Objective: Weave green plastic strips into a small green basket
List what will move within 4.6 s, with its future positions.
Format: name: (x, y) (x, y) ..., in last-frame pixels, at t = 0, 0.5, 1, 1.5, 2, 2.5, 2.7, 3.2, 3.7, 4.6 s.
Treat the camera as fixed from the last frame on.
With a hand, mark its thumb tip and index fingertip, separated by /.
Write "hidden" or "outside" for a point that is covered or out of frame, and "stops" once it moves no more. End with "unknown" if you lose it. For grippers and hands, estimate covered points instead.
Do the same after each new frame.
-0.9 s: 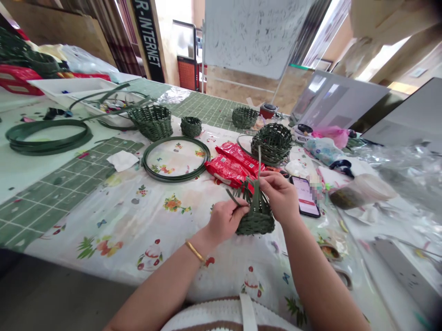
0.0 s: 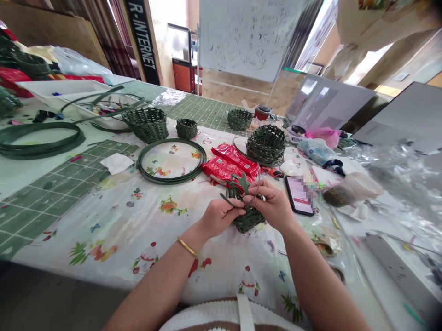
small unfinished green woven basket: (246, 208) (245, 209) (247, 208) (244, 206) (246, 199) (243, 193) (243, 194) (245, 195) (250, 202) (250, 201)
left hand: (244, 210)/(246, 209) (244, 211)/(249, 209) (236, 194)/(238, 200) (244, 215)/(247, 195) (255, 214)/(252, 199) (246, 203)/(241, 205) (249, 215)/(244, 211) (245, 211)/(237, 210) (244, 209)/(237, 208) (246, 214)/(240, 210)
right hand: (244, 197)/(247, 197) (255, 201)/(252, 197) (264, 199)/(261, 204) (261, 201)/(258, 206) (260, 203)/(258, 209) (256, 204)/(255, 216) (256, 205)/(255, 217) (262, 209)/(259, 215) (263, 206)/(261, 205) (266, 205)/(265, 205)

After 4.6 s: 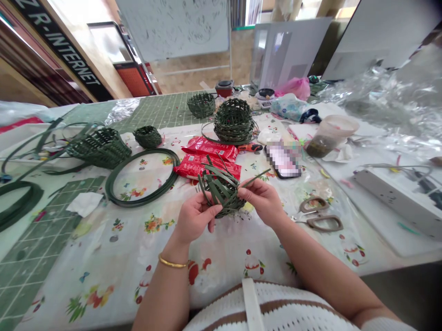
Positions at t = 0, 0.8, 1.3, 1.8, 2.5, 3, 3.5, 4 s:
left hand: (222, 207)/(216, 204) (223, 206)/(218, 203) (222, 205)/(218, 202) (222, 205)/(216, 203) (226, 208)/(221, 204) (223, 209)/(219, 206) (219, 208)/(220, 208) (223, 209)/(223, 213)
right hand: (239, 190)/(240, 190) (239, 204)/(234, 198) (236, 205)/(228, 199) (234, 212)/(225, 199) (231, 223)/(228, 203) (235, 221)/(226, 209) (239, 205)/(231, 211) (226, 210)/(230, 177)

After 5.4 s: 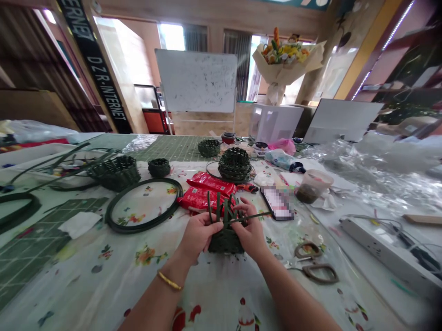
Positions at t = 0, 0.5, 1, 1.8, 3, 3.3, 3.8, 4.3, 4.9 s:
right hand: (233, 221)/(234, 209) (232, 221)/(226, 222) (232, 222)/(227, 221) (234, 235)/(229, 228) (233, 232)/(228, 227) (229, 225)/(227, 223) (228, 221)/(228, 222) (237, 226)/(233, 222) (237, 223)/(235, 213)

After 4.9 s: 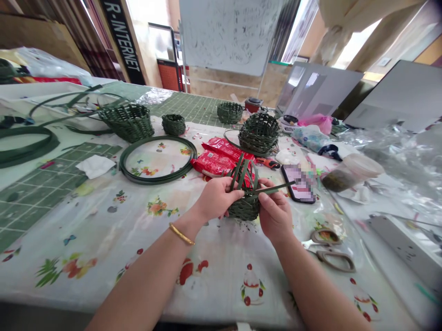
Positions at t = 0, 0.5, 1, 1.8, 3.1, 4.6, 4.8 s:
small unfinished green woven basket: (244, 201) (242, 201) (244, 199) (245, 192) (240, 188) (240, 199) (243, 196)
left hand: (244, 192)/(240, 195) (242, 193)/(236, 196) (245, 200)/(238, 202) (242, 191)/(239, 197) (234, 205)/(236, 208) (246, 206)/(239, 201) (246, 208)/(242, 200)
right hand: (261, 194)/(259, 183) (254, 197)/(249, 195) (255, 200)/(262, 175) (266, 189)/(273, 214) (257, 221)/(257, 221) (245, 205)/(245, 230) (248, 203)/(250, 229)

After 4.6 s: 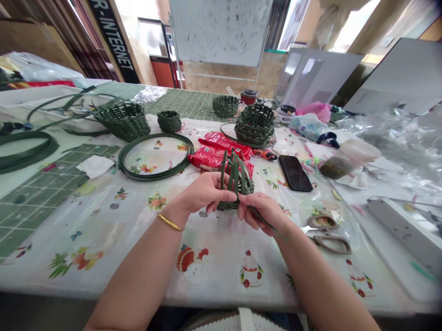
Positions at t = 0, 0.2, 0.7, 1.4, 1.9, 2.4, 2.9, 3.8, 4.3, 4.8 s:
small unfinished green woven basket: (234, 188) (238, 185) (234, 183) (239, 185) (241, 188) (244, 189) (241, 186) stops
left hand: (240, 195)/(234, 190) (241, 197)/(237, 189) (235, 192)/(231, 185) (239, 197)/(233, 191) (243, 197)/(235, 191) (247, 195)/(236, 189) (242, 198)/(238, 194) (239, 203)/(234, 203) (239, 204)/(237, 203) (242, 207)/(242, 204)
right hand: (240, 195)/(240, 218) (242, 192)/(245, 216) (244, 194)/(248, 186) (242, 192)/(249, 201) (247, 192)/(254, 203) (255, 188)/(259, 203) (252, 185)/(255, 173) (243, 194)/(245, 193) (243, 191)/(249, 192) (242, 190)/(247, 197)

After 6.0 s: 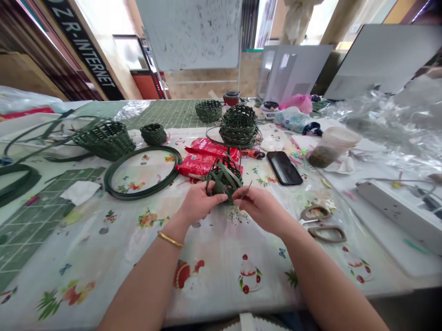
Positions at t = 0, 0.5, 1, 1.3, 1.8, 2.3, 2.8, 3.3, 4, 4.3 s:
left hand: (229, 196)/(221, 196) (222, 186)/(213, 188) (229, 194)/(222, 194) (231, 199)/(226, 197) (235, 206)/(232, 198) (234, 201)/(227, 198) (232, 201)/(229, 195) (228, 195)/(226, 192) (234, 202)/(229, 201) (234, 201)/(229, 202)
right hand: (237, 201)/(234, 202) (235, 200)/(235, 200) (232, 197)/(231, 196) (233, 194)/(233, 196) (232, 196)/(238, 203) (230, 200)/(238, 201) (237, 191)/(245, 193) (232, 199)/(229, 197) (232, 198)/(240, 201) (235, 198)/(233, 192)

